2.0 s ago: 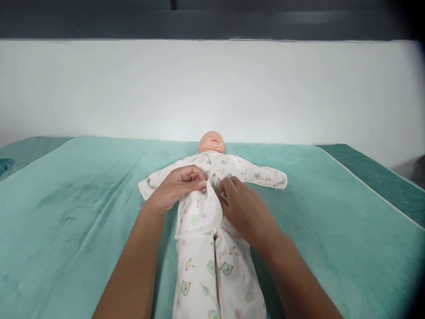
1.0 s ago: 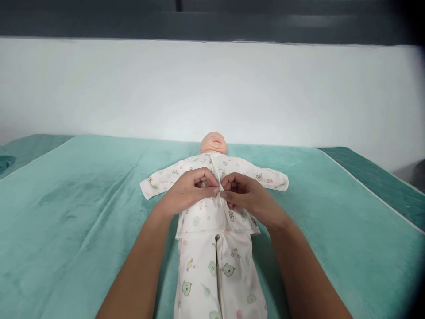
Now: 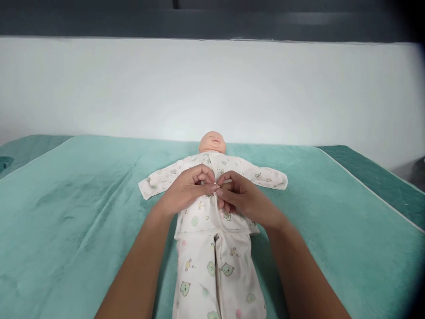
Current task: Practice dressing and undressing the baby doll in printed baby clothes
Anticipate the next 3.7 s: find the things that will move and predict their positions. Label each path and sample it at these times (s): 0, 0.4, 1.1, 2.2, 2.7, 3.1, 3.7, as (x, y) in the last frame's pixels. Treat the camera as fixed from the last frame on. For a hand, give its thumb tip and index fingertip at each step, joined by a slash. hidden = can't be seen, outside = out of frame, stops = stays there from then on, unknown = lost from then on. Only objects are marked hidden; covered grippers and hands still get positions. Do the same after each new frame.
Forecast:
pastel printed baby shirt: (212, 195) (214, 195) (213, 190) (215, 197) (215, 197) (215, 197) (213, 180)
pastel printed baby pants: (216, 275) (216, 275) (216, 275) (216, 275) (220, 289) (222, 307) (216, 256)
left hand: (219, 185)/(213, 184) (216, 183)/(215, 180) (195, 172)/(201, 161) (145, 226)/(148, 206) outside outside (190, 202)/(186, 185)
right hand: (219, 189)/(218, 187) (222, 179)/(222, 183) (238, 172)/(236, 162) (277, 252)/(273, 237) outside outside (245, 188)/(233, 181)

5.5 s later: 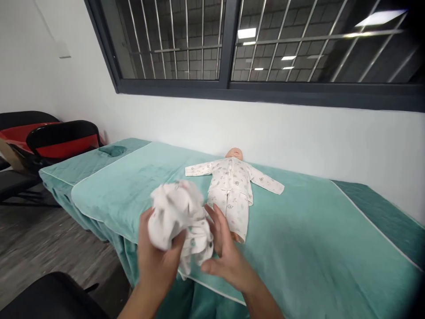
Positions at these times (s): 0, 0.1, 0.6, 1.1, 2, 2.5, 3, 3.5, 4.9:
pastel printed baby shirt: (231, 178) (231, 178) (231, 178) (231, 178) (226, 160) (226, 159) (227, 160) (228, 161) (230, 158)
white baby garment with teal prints: (181, 222) (193, 213) (250, 202) (290, 219) (271, 195) stops
left hand: (179, 226)/(161, 210) (195, 216)/(180, 199) (222, 217)/(219, 197) (219, 172)/(223, 170) (228, 161)/(235, 158) (227, 165)/(234, 163) (227, 167)/(234, 163) (227, 168)/(236, 161) (229, 169)/(235, 168)
right hand: (205, 271)/(214, 206) (204, 255)/(216, 198) (258, 210)/(271, 189) (279, 206)/(282, 191) (239, 158)/(241, 159) (236, 165)/(237, 168) (237, 168)/(239, 170) (239, 163)/(239, 166) (240, 165)/(242, 163)

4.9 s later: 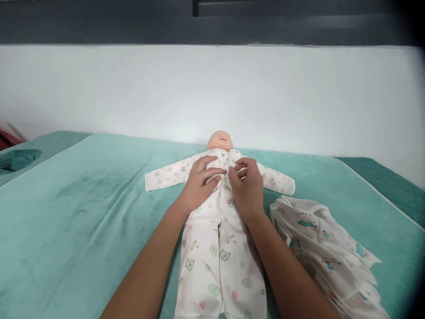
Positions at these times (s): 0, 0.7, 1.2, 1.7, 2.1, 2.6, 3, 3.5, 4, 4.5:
pastel printed baby shirt: (222, 184) (222, 185) (223, 185) (222, 183) (222, 184) (222, 184) (233, 175) (259, 189) (254, 195) (181, 188)
left hand: (216, 176)/(227, 173) (220, 178)/(225, 180) (221, 182)/(229, 182) (221, 182)/(227, 180) (218, 184)/(225, 180) (218, 183)/(225, 184) (195, 168)/(201, 166) (159, 182)/(168, 177) (188, 170)/(195, 159) (178, 166)/(178, 160)
right hand: (234, 167)/(236, 164) (228, 186)/(230, 191) (232, 183)/(229, 188) (231, 181)/(227, 183) (231, 181)/(225, 183) (230, 179)/(225, 181) (243, 175)/(242, 179) (283, 195)/(285, 200) (234, 161)/(227, 154) (214, 152)/(210, 149)

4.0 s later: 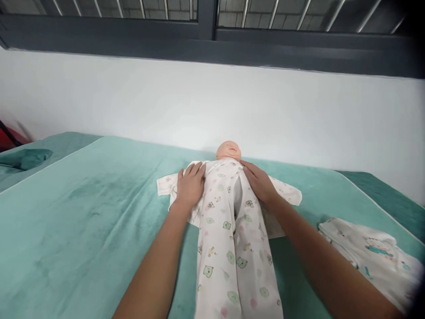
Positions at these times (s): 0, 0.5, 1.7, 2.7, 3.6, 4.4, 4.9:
baby doll: (229, 200) (228, 198) (241, 204) (247, 198) (235, 197) (242, 201) (230, 202)
pastel printed baby shirt: (266, 204) (192, 194) (204, 199) (277, 209) (267, 201) (271, 205) (271, 205)
left hand: (201, 177)/(207, 166) (191, 172)/(190, 166) (195, 180)/(191, 163) (260, 180)/(260, 178) (255, 172)/(257, 168) (248, 170)/(244, 166) (216, 185)/(211, 173)
right hand: (247, 170)/(239, 164) (226, 161)/(222, 157) (202, 174)/(203, 167) (272, 180)/(270, 172) (283, 177)/(278, 173) (282, 174)/(280, 167) (240, 182)/(238, 169)

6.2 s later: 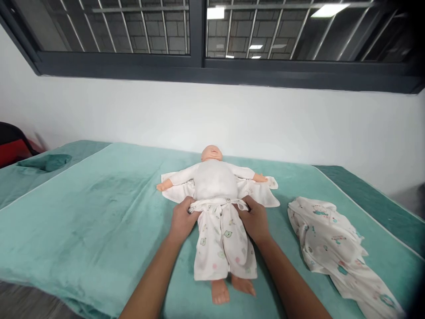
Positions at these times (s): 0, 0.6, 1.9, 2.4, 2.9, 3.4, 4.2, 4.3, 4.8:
baby doll: (215, 186) (215, 186) (215, 186) (215, 186) (215, 186) (215, 186) (210, 179) (201, 175) (142, 170)
pastel printed baby pants: (222, 239) (224, 250) outside hidden outside (168, 221) (152, 218) stops
left hand: (198, 208)/(195, 211) (198, 222)/(194, 227) outside/(216, 278) outside/(196, 298) (178, 199)/(173, 190) (164, 222)/(158, 210) (208, 190)/(206, 186) (194, 184)/(196, 180) (129, 174)/(133, 178)
right hand: (235, 204)/(241, 211) (243, 228)/(247, 234) outside/(256, 313) unknown

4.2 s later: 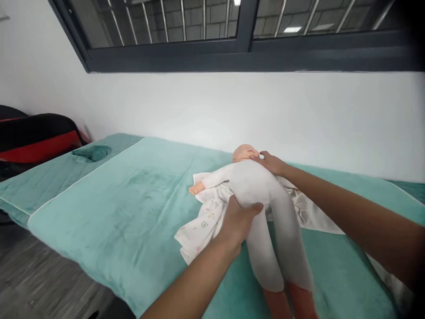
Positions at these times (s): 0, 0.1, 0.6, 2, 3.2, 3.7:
baby doll: (254, 184) (244, 178) (177, 166) (182, 170) stops
pastel printed baby shirt: (302, 211) (302, 211) (302, 211) (275, 242) hidden outside
pastel printed baby pants: (203, 227) (203, 227) (203, 227) outside hidden outside
left hand: (261, 201)/(251, 192) (245, 191)/(240, 185) (166, 170)/(167, 174) (323, 302)/(314, 272) unknown
right hand: (250, 154)/(258, 154) (242, 150)/(250, 153) (196, 146)/(203, 148) (338, 289)/(277, 254) outside outside

